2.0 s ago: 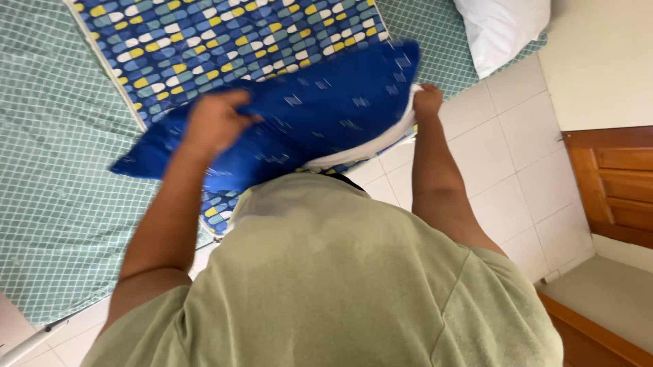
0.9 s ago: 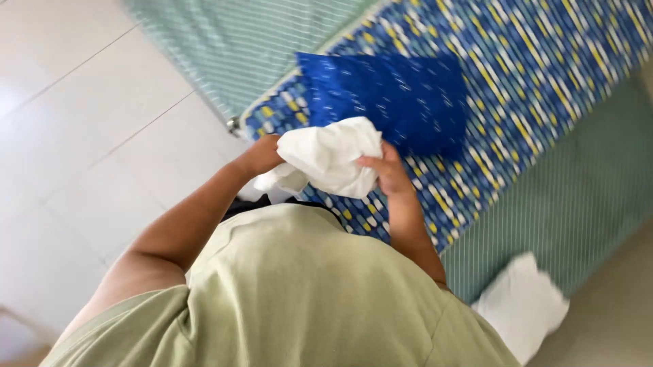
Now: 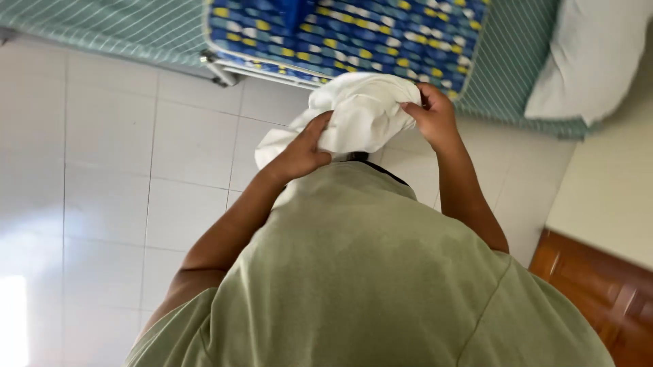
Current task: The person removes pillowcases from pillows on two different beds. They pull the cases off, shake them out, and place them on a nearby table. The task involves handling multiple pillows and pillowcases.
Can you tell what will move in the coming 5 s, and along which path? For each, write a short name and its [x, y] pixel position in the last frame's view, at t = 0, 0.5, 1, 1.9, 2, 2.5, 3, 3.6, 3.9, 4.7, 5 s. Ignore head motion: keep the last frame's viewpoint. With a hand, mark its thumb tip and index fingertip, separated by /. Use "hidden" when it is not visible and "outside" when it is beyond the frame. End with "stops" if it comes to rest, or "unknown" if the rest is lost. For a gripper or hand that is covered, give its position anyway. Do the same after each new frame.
white pillowcase: [352, 114] [458, 151] [479, 96] [442, 30] stops
white pillowcase: [592, 59] [592, 59] [592, 59] [592, 59] [592, 59] [626, 19] outside outside outside outside outside
left hand: [325, 160]/[335, 114] [481, 174]/[514, 156] [540, 132]/[565, 99] [633, 61]/[640, 37] outside [619, 65]/[612, 53] [616, 6]/[572, 13] outside [518, 15]/outside outside outside
right hand: [403, 107]/[406, 90] [520, 184]/[530, 166] [522, 138]/[536, 109] [567, 95]/[583, 95] [579, 95]/[605, 89] [569, 86]/[570, 89] outside [628, 93]/[638, 96] outside outside outside

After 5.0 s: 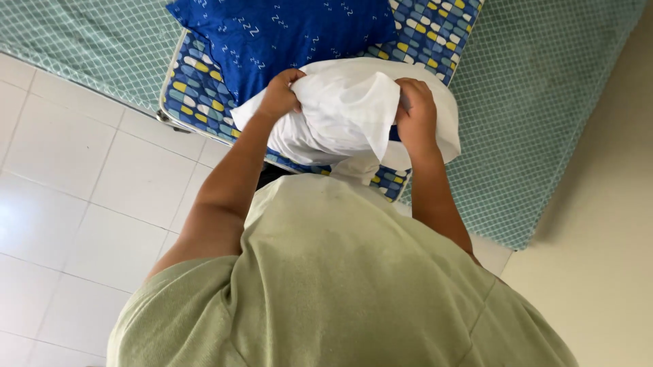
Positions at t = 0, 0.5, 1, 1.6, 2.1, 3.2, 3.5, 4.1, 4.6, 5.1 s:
blue pillow with Z pattern: [394, 134] [338, 111] [323, 99] [308, 103] [309, 100] [301, 121] [270, 106] [259, 111] [244, 95] [218, 85]
white pillowcase: [347, 112] [376, 92] [350, 75] [344, 78] [357, 70] [326, 82] [321, 63] [348, 81] [349, 106] [338, 107]
left hand: [299, 112]/[308, 80] [311, 101]/[305, 33] [256, 85]/[273, 67] [239, 90]/[266, 95] [246, 99]/[273, 71] [252, 97]/[287, 96] [318, 128]/[298, 77] [288, 109]/[270, 100] [174, 82]/[158, 67] [288, 109]/[296, 86]
right hand: [396, 97]/[388, 87] [301, 61]/[302, 51] [319, 95]/[324, 75] [282, 116]/[298, 84] [312, 85]/[311, 75] [356, 114]/[374, 79] [383, 75]/[380, 62] [369, 89]/[379, 86] [365, 88]/[372, 77] [352, 108]/[350, 100]

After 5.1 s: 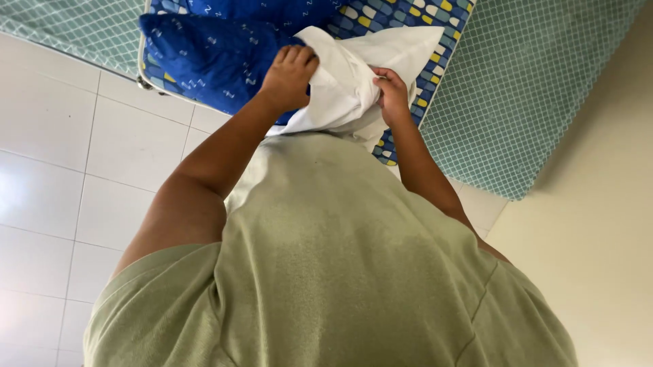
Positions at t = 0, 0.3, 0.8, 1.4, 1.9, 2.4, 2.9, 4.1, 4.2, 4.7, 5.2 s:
blue pillow with Z pattern: [225, 63] [240, 68] [229, 89] [285, 94] [303, 25] outside outside [50, 312] [50, 312] hidden hidden
white pillowcase: [357, 76] [367, 78] [351, 94] [411, 103] [380, 101] [366, 102] [346, 123] [115, 263] [96, 278] [14, 351] outside
left hand: [305, 86]/[313, 59] [324, 91]/[326, 63] [298, 113]/[310, 82] [190, 93]/[194, 57] unknown
right hand: [374, 80]/[372, 69] [383, 85]/[386, 73] [413, 63]/[410, 66] [489, 98]/[479, 102] [376, 125]/[383, 121] [392, 104]/[414, 91] [362, 106]/[372, 86] outside outside outside outside

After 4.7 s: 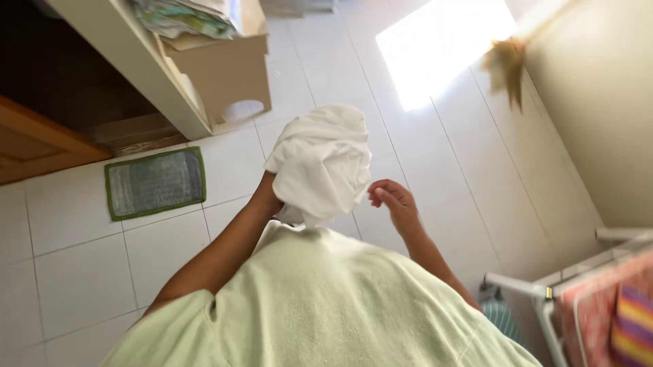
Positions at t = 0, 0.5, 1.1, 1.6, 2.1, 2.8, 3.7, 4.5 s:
white pillowcase: [320, 166] [292, 76] outside outside outside outside outside hidden
left hand: [300, 173]/[305, 146] [277, 43]/[268, 26] outside outside outside outside outside outside
right hand: [376, 192]/[369, 192] [327, 39]/[325, 35] outside outside outside outside outside outside

